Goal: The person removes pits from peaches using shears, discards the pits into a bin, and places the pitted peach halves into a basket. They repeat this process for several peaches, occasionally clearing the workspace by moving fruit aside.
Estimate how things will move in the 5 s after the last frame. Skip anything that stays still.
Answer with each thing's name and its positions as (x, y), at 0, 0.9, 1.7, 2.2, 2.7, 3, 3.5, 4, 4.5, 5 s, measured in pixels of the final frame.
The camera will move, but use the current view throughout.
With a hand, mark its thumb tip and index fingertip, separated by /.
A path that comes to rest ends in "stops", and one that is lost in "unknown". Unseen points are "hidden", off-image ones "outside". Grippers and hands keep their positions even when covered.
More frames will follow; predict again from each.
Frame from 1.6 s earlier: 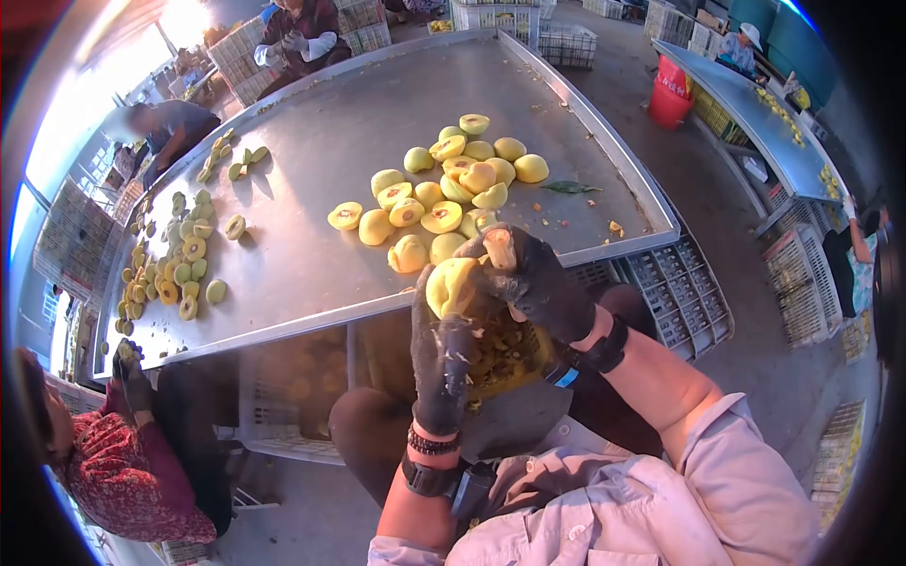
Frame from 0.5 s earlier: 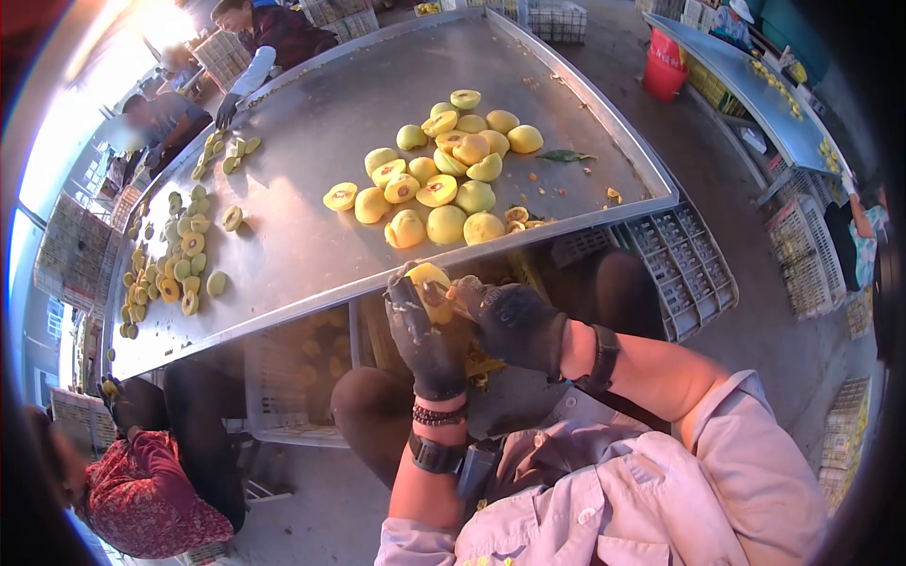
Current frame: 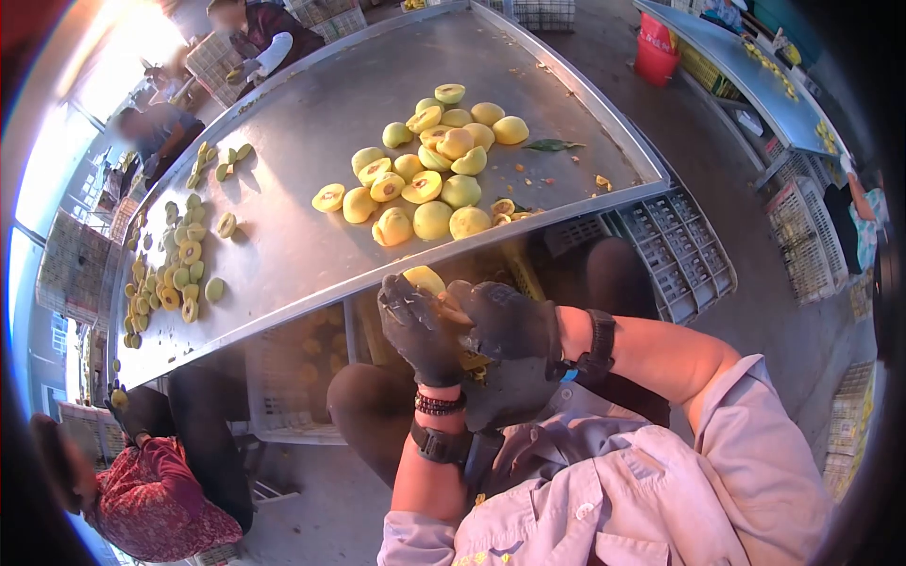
wooden-handled pitting tool: (453, 307) (476, 324) (479, 331) (479, 327) (474, 349) (461, 205) (461, 206) (463, 273) (466, 273) (468, 258)
yellow peach half: (423, 287) (451, 296) (454, 309) (403, 323) (297, 368) hidden hidden hidden hidden hidden
yellow peach half: (470, 224) (470, 224) (470, 224) (470, 224) (470, 224) (465, 225) (440, 234) (421, 293) (430, 287) (438, 284)
left hand: (413, 291)/(397, 272) (438, 297)/(430, 275) (448, 305)/(437, 292) (380, 324)/(395, 320) (298, 342)/(326, 321) (343, 312)/(372, 295) (389, 289)/(418, 268) (418, 288)/(417, 277) (395, 292)/(412, 267) (435, 295)/(430, 270)
right hand: (460, 339)/(455, 306) (465, 348)/(466, 347) (472, 352)/(477, 357) (476, 335)/(473, 321) (485, 356)/(482, 348) (465, 230)/(477, 212) (440, 244)/(440, 224) (458, 298)/(458, 261) (459, 292)/(465, 260) (460, 278)/(459, 258)

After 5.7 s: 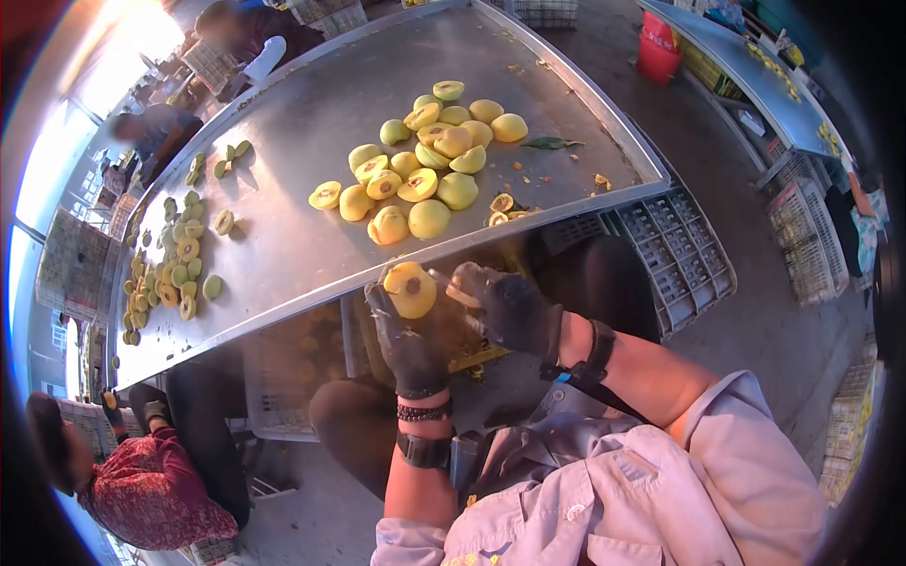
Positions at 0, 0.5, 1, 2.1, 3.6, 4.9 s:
wooden-handled pitting tool: (460, 291) (448, 292) (454, 311) (453, 319) (462, 325) (445, 324)
yellow peach half: (411, 289) (428, 300) (429, 303) (431, 298) (440, 299) (381, 322)
left hand: (433, 296)/(393, 277) (401, 297)/(415, 271) (411, 298)/(417, 282) (421, 293)/(420, 286) (441, 296)/(430, 284) (360, 318)/(361, 310)
right hand: (457, 307)/(460, 285) (461, 308)/(458, 293) (459, 340)/(455, 314) (457, 345)/(451, 321) (464, 351)/(457, 330) (436, 343)/(439, 342)

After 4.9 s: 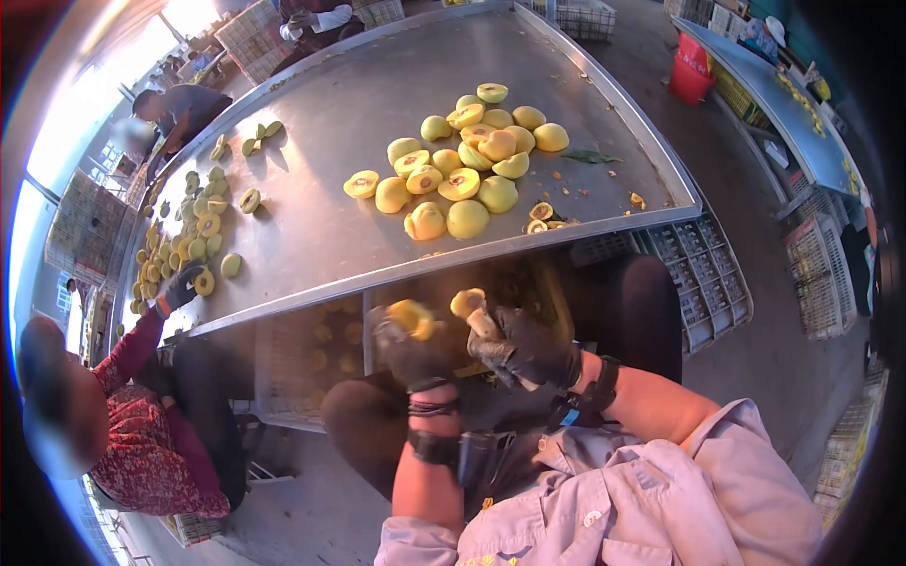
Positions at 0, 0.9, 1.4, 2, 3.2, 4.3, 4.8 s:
wooden-handled pitting tool: (484, 327) (411, 175) (386, 277) (387, 308) (441, 322) (442, 327) (462, 332)
yellow peach half: (425, 180) (415, 182) (350, 287) (371, 304) (427, 299) (422, 303) (444, 308)
left hand: (396, 313)/(394, 304) (351, 293)/(377, 278) (354, 311)/(338, 278) (379, 317)/(338, 304) (436, 308)/(394, 286) (407, 302)/(413, 301) (433, 306)/(435, 305)
right hand: (474, 345)/(477, 344) (416, 176)/(410, 163) (365, 286)/(364, 282) (400, 320)/(393, 305) (449, 354)/(436, 337) (444, 353)/(445, 336) (459, 358)/(464, 359)

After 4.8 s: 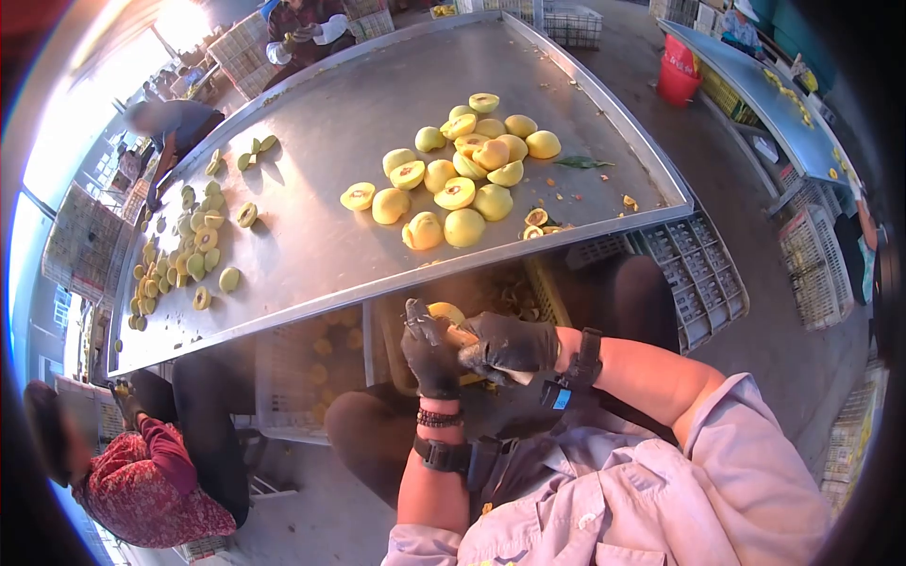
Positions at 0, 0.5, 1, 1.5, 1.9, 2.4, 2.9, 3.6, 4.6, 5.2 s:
wooden-handled pitting tool: (464, 337) (497, 340) (454, 179) (441, 193) (428, 283) (441, 307) (458, 313) (447, 312) (463, 313) (465, 318)
yellow peach half: (444, 316) (387, 325) hidden hidden hidden hidden hidden hidden hidden hidden
yellow peach half: (454, 194) (454, 194) (454, 194) (439, 217) (410, 302) (422, 307) (429, 316) (424, 317) (436, 314) (437, 312)
left hand: (434, 313)/(435, 312) (351, 326)/(382, 311) (330, 319)/(361, 298) (367, 306)/(395, 288) (441, 303)/(407, 279) (425, 309)/(404, 287) (418, 322)/(409, 296) (433, 314)/(387, 300) (436, 314)/(405, 294) (421, 306)/(417, 293)
right hand: (462, 362)/(467, 363) (501, 351)/(501, 348) (452, 197)/(459, 183) (433, 219)/(446, 202) (426, 304)/(430, 279) (448, 324)/(452, 304) (469, 332)/(459, 303) (460, 327)/(448, 305) (470, 342)/(462, 316) (467, 350)/(467, 324)

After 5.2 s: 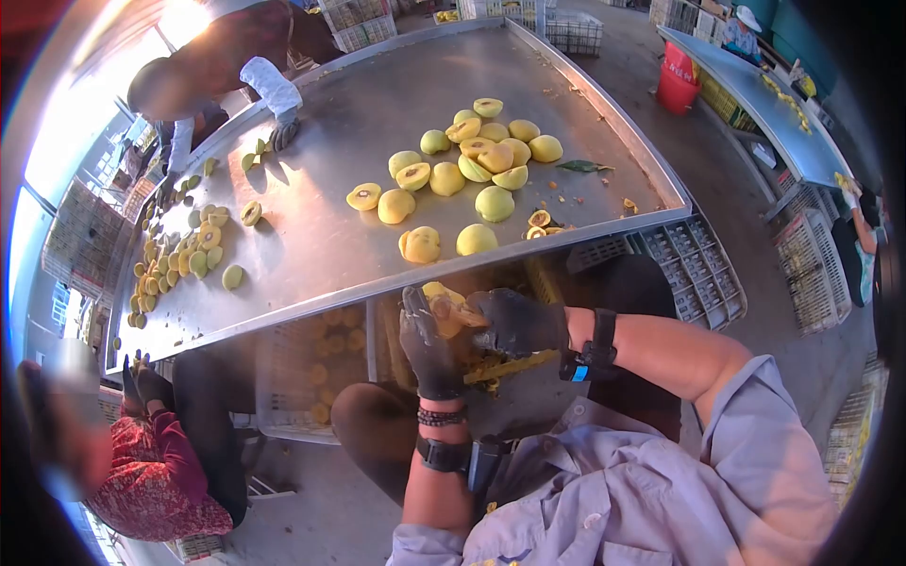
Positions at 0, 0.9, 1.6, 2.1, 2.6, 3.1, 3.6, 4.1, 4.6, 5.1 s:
wooden-handled pitting tool: (471, 314) (481, 313) (454, 231) (423, 243) (465, 281) (461, 299) (468, 325) (475, 324) (475, 314) (370, 193)
yellow peach half: (443, 308) (370, 324) hidden hidden hidden hidden hidden hidden hidden hidden
yellow peach half: (477, 241) (477, 241) (465, 241) (400, 269) (426, 286) (433, 294) (440, 299) (449, 295) (376, 320) hidden
left hand: (428, 302)/(424, 290) (332, 330)/(359, 309) (359, 311)/(372, 292) (390, 304)/(410, 278) (431, 304)/(416, 275) (423, 292)/(410, 269) (431, 299)/(414, 283) (432, 298)/(427, 283) (348, 324)/(370, 313) (356, 304)/(385, 291)
right hand: (473, 345)/(472, 320) (486, 344)/(481, 335) (472, 244)/(470, 235) (411, 280)/(400, 249) (460, 305)/(460, 275) (470, 312)/(470, 289) (478, 345)/(474, 317) (470, 350)/(478, 352) (469, 357)/(473, 356) (380, 214)/(372, 189)

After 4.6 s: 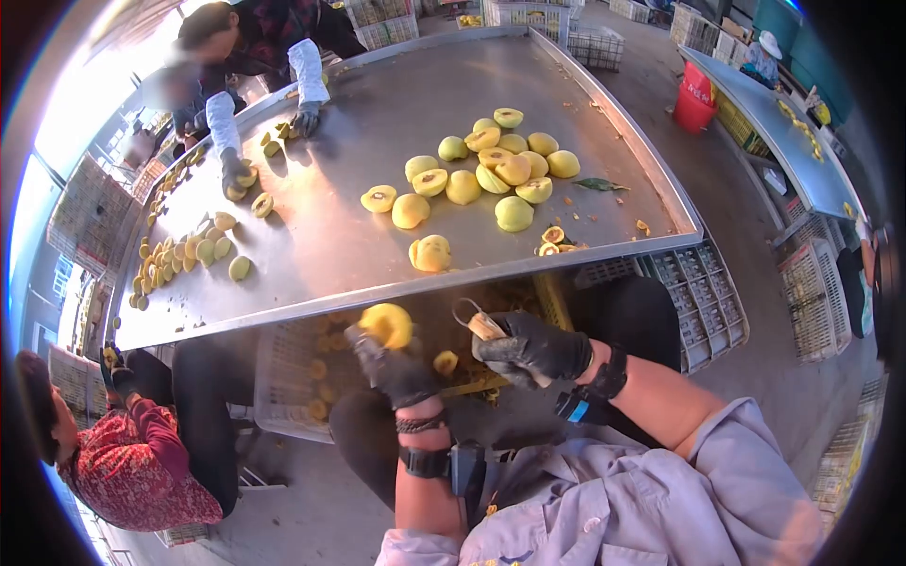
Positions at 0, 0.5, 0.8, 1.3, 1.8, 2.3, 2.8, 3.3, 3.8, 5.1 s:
wooden-handled pitting tool: (487, 328) (387, 196) (364, 193) (409, 283) (484, 299) (486, 316) (474, 309) (493, 316) (495, 322) (487, 282)
yellow peach half: (378, 198) (378, 198) (368, 197) (399, 299) (454, 297) (462, 310) (451, 302) (463, 311) (469, 311) (473, 314)
left hand: (357, 328)/(379, 318) (367, 309)/(396, 298) (358, 301)/(386, 290) (429, 310)/(371, 288) (466, 311)/(439, 283) (448, 310)/(434, 290) (440, 311)/(414, 293) (473, 321)/(431, 286) (477, 313)/(428, 283) (494, 314)/(458, 287)
right hand: (479, 372)/(482, 370) (396, 219)/(389, 193) (376, 214)/(371, 190) (406, 313)/(400, 273) (495, 316)/(488, 291) (506, 334)/(496, 311) (489, 316)/(486, 307) (505, 341)/(498, 320) (508, 348)/(501, 324) (481, 300)/(481, 275)

